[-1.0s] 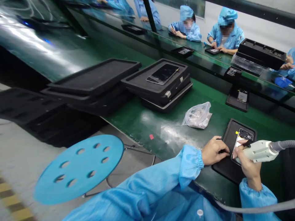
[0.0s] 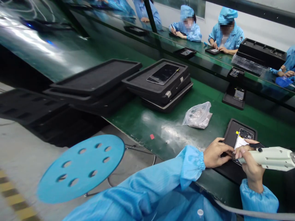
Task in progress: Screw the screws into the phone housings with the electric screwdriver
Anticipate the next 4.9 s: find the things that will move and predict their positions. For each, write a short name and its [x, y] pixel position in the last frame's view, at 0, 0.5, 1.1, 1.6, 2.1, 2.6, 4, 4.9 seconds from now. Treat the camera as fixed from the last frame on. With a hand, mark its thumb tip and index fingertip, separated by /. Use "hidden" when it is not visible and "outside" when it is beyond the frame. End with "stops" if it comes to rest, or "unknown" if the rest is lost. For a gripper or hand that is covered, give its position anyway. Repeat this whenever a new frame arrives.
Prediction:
white electric screwdriver: [271, 158] [279, 158] [275, 153] [270, 151] [282, 162] [282, 164] stops
left hand: [231, 158]/[234, 154] [227, 161]/[227, 154] [226, 156]/[227, 157] [224, 151]/[225, 150] [229, 152]/[228, 153] [228, 154]/[227, 152] [236, 160]/[239, 154] [236, 159]/[239, 153]
right hand: [241, 148]/[240, 156] [255, 148]/[258, 148] [249, 147]/[251, 149] [246, 145]/[249, 145] [259, 149]/[264, 148] [259, 150]/[264, 148] [250, 150]/[255, 147] [252, 151]/[256, 147]

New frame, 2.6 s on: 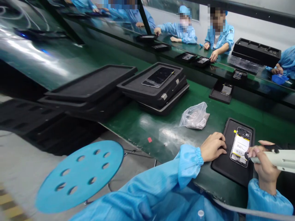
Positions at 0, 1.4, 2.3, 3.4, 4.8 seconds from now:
left hand: [226, 153]/[225, 151] [234, 159]/[237, 153] [234, 158]/[236, 152] [222, 150]/[222, 151] [233, 161]/[237, 156]
right hand: [256, 147]/[261, 145] [247, 148]/[251, 145] [248, 149]/[252, 145] unknown

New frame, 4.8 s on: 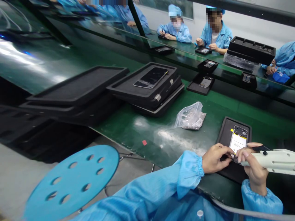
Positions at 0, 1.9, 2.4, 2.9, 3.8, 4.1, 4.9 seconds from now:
white electric screwdriver: [273, 161] hidden hidden outside [267, 150] [267, 149] [264, 151]
black foam tray with phone housing: [201, 83] [220, 75] outside outside hidden hidden hidden
left hand: [230, 159]/[234, 154] [218, 79]/[225, 78] outside [279, 169]/[270, 164] [227, 166]/[226, 160] [225, 164]/[227, 159] [216, 147]/[216, 145]

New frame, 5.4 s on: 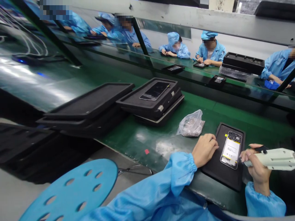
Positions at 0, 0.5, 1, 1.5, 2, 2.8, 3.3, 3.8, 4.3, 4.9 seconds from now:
white electric screwdriver: [273, 160] [269, 160] [266, 159] [266, 156] [261, 156] [258, 154] [276, 154] [263, 145] [267, 146] [252, 146]
black foam tray with phone housing: [226, 156] [226, 156] [226, 156] [226, 156] [226, 156] [226, 156] [226, 156] [226, 156] [226, 156] [217, 162]
left hand: [218, 148]/[217, 149] [229, 161]/[234, 155] [230, 162]/[235, 156] [230, 161]/[233, 158] [229, 161]/[232, 161] [226, 188]/[224, 180] [207, 161]/[208, 156] [197, 129]/[196, 127] [192, 122]/[194, 123] [218, 154]/[219, 157]
right hand: [247, 150]/[251, 146] [244, 151]/[247, 147] [239, 152]/[242, 148] [242, 153]/[245, 150] [238, 154]/[241, 154] [237, 153]/[239, 153] [252, 147]/[256, 143] [246, 142]/[250, 140] [249, 141]/[255, 139] [229, 139]/[234, 133]

